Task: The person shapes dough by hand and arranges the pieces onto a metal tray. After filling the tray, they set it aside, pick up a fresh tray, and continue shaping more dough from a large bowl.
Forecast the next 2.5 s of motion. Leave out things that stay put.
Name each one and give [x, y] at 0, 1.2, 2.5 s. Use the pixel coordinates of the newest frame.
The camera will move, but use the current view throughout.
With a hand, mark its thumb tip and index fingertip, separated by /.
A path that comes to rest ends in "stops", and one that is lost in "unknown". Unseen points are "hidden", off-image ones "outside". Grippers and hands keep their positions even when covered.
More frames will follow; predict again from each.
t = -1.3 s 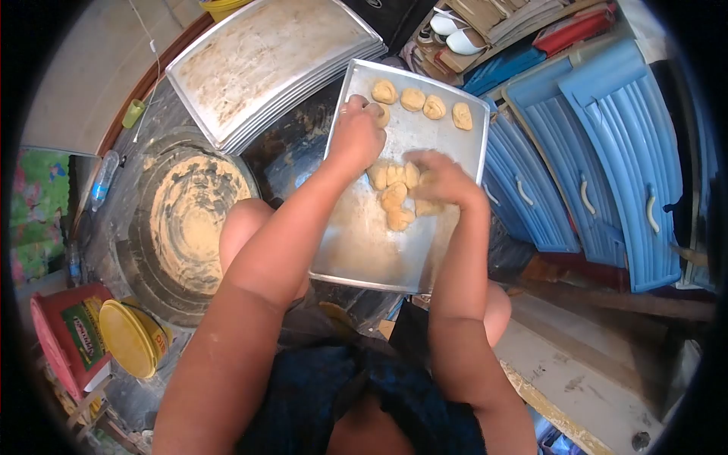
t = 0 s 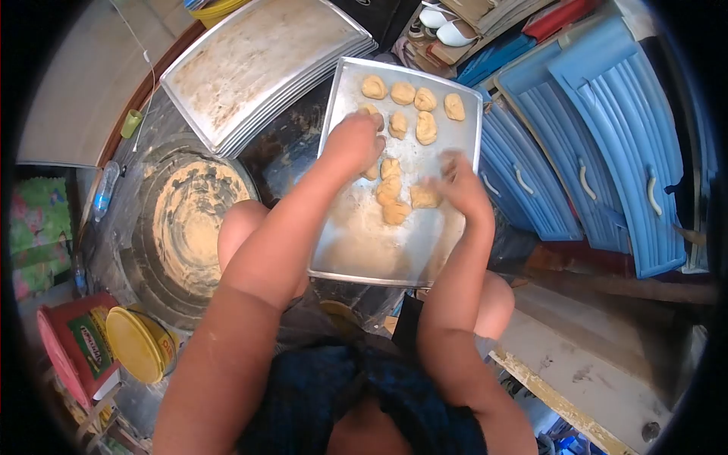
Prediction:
dough piece: [424, 196] [448, 140] [448, 140]
dough piece: [389, 190] [417, 180] [443, 183]
left hand: [380, 138]/[377, 122] [371, 172]/[384, 158] [361, 167]/[366, 156]
right hand: [428, 181]/[440, 160] [412, 185]/[423, 176] [383, 181]/[389, 158]

